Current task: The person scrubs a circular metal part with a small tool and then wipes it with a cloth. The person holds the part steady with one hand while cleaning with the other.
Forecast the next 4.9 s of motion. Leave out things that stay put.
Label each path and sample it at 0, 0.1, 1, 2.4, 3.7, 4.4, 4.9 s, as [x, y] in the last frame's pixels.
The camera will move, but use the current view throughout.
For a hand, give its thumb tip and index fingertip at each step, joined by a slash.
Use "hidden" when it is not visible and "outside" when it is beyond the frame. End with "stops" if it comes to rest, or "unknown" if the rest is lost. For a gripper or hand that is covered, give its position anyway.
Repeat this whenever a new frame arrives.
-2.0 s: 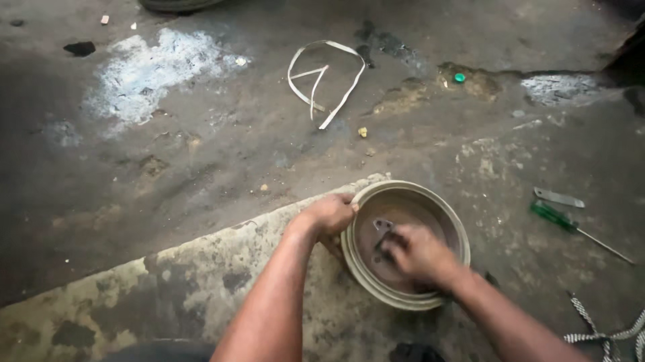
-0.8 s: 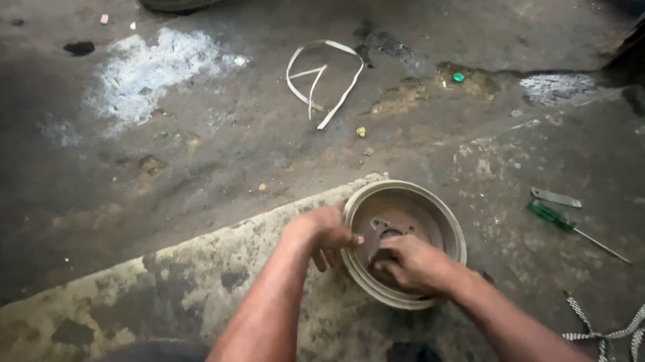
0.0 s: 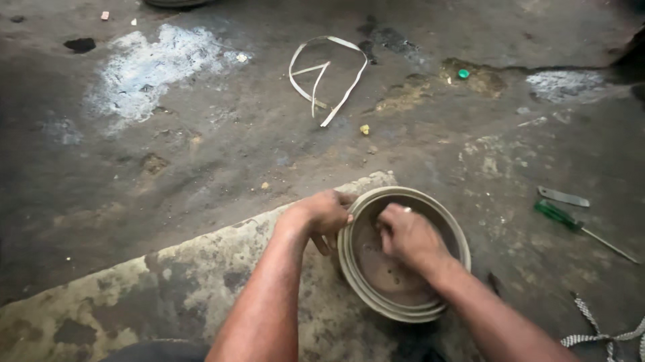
round metal brake drum: [404, 253] [406, 252] [404, 255] [404, 251] [405, 281] [389, 265] [383, 266]
dark cloth rag: [419, 353] [419, 353] [419, 353] [419, 353] [423, 356] [413, 280] [395, 219]
small dark abrasive piece: [382, 226] [375, 235] [375, 247] [373, 227] hidden hidden hidden
left hand: [354, 218]/[367, 206] [353, 220]/[369, 209] [352, 218]/[362, 206] [355, 217]/[361, 205] [349, 245]/[337, 216] [335, 241]/[341, 229] [328, 248]/[340, 229]
right hand: [382, 237]/[380, 230] [377, 241]/[373, 234] [373, 251]/[368, 240] [372, 231]/[367, 226] [439, 360]/[418, 334] [406, 290]/[387, 281] [403, 249]/[400, 243]

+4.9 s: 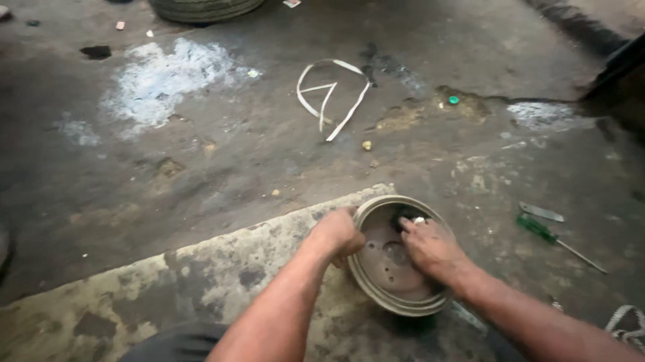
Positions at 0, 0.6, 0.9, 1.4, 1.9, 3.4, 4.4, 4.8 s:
dark cloth rag: [405, 218] [538, 264] [467, 222] [424, 242] [381, 262] [395, 277] [478, 276] [384, 270]
left hand: [354, 240]/[361, 225] [349, 236]/[353, 231] [360, 237]/[360, 229] [359, 232]/[358, 223] [362, 228]/[359, 217] [364, 226]/[358, 217] [368, 221]/[355, 217] [367, 221]/[366, 219]
right hand: [412, 245]/[408, 240] [505, 259]/[506, 270] [479, 226]/[481, 221] [406, 297]/[405, 295] [382, 276]/[371, 267] [396, 294]/[400, 284] [466, 295]/[455, 263] [385, 274]/[382, 258]

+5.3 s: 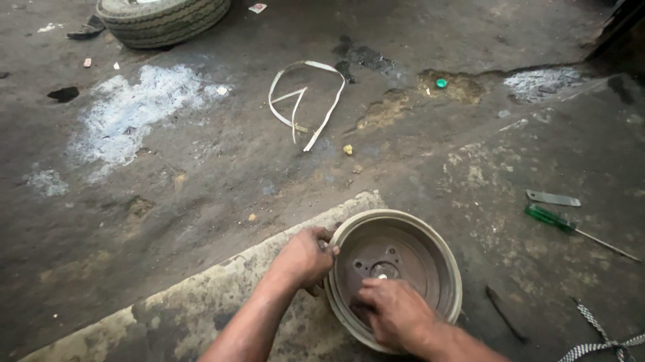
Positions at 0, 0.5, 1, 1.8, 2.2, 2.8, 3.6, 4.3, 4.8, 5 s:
dark cloth rag: [361, 306] [412, 321] outside stops
small dark abrasive piece: hidden hidden hidden [357, 271] [357, 267] [375, 300] [357, 277] [366, 291] [355, 267] [364, 287]
left hand: [338, 247]/[336, 243] [340, 249]/[334, 242] [337, 250]/[332, 245] [340, 249]/[332, 242] [346, 251]/[336, 244] [342, 248]/[341, 245] [342, 247]/[339, 242] [343, 250]/[340, 245] [344, 246]/[342, 241] [352, 277]/[346, 266]
right hand: [367, 312]/[358, 307] [409, 332]/[405, 321] [506, 310]/[513, 299] [351, 282]/[353, 271] [350, 274]/[352, 263] [372, 320]/[372, 304] [356, 287]/[356, 278] [358, 299]/[356, 292] [349, 285]/[349, 277] [363, 301]/[362, 291]

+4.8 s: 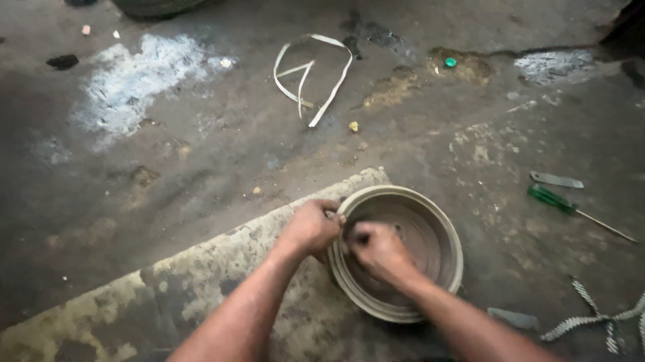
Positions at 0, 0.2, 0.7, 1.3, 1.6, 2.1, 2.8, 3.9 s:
round metal brake drum: [395, 253] [396, 248] [400, 243] [395, 247] [396, 245] [387, 231] [393, 238] [394, 238]
small dark abrasive piece: [356, 237] [364, 257] [378, 262] [385, 275] [365, 253] [372, 252] [352, 236] [356, 233]
left hand: [344, 216]/[343, 211] [351, 245]/[347, 236] [345, 236]/[345, 214] [341, 232]/[340, 219] [341, 232]/[343, 212] [342, 224]/[334, 208] [351, 225]/[345, 214] [348, 225]/[349, 211]
right hand: [349, 255]/[349, 247] [362, 269]/[362, 260] [375, 274]/[372, 266] [379, 281]/[375, 273] [360, 263]/[358, 257] [374, 266]/[368, 257] [351, 248]/[349, 237] [350, 245]/[350, 238]

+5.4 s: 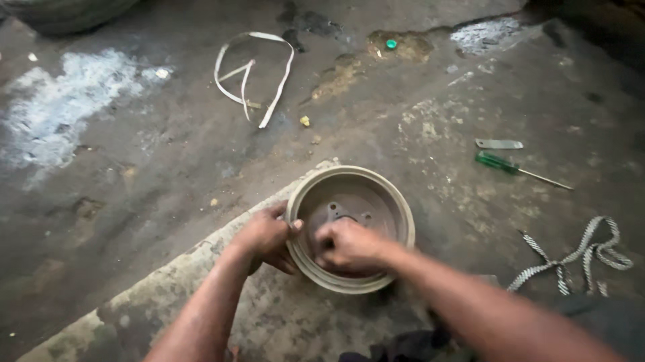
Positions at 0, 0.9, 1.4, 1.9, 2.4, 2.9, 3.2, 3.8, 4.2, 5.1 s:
small dark abrasive piece: [324, 245] [340, 256] [323, 245] [305, 221] [308, 212] [305, 223] [308, 227] [328, 249] [314, 236] [316, 234]
left hand: [303, 221]/[302, 204] [303, 222]/[288, 198] [297, 239]/[284, 201] [295, 234]/[296, 202] [300, 237]/[297, 203] [294, 237]/[284, 200] [299, 239]/[295, 204] [295, 239]/[287, 200] [295, 235]/[285, 198] [305, 242]/[274, 207]
right hand: [323, 256]/[325, 251] [341, 274]/[335, 267] [320, 255]/[313, 247] [296, 226]/[298, 220] [303, 221]/[306, 217] [300, 231]/[301, 227] [299, 235]/[305, 229] [326, 257]/[323, 252] [313, 248]/[312, 241] [310, 246]/[311, 240]

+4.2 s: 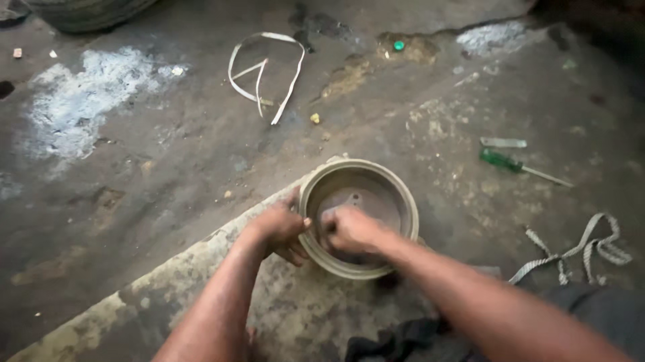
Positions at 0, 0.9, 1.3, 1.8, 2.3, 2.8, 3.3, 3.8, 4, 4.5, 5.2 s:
round metal brake drum: [358, 218] [357, 220] [378, 244] [368, 245] [365, 236] [362, 243] [366, 244] [369, 248] [368, 237] [362, 228] [353, 237]
small dark abrasive piece: [328, 229] [330, 227] [341, 232] [329, 232] [329, 228] [338, 253] [358, 269] [339, 258] [334, 215] [324, 211] [336, 254]
left hand: [311, 226]/[302, 194] [321, 233]/[291, 201] [327, 227]/[312, 205] [317, 225]/[312, 214] [309, 224]/[311, 211] [312, 224]/[311, 210] [309, 226]/[308, 216] [318, 229]/[315, 216] [323, 231]/[316, 223] [311, 225]/[305, 216] [301, 224]/[293, 195]
right hand: [327, 240]/[326, 234] [324, 239]/[325, 233] [335, 243]/[332, 238] [330, 239]/[325, 232] [328, 239]/[325, 232] [333, 257]/[331, 252] [353, 282]/[347, 274] [344, 264]/[338, 259] [328, 223]/[331, 217] [318, 219]/[319, 212] [336, 270]/[334, 263]

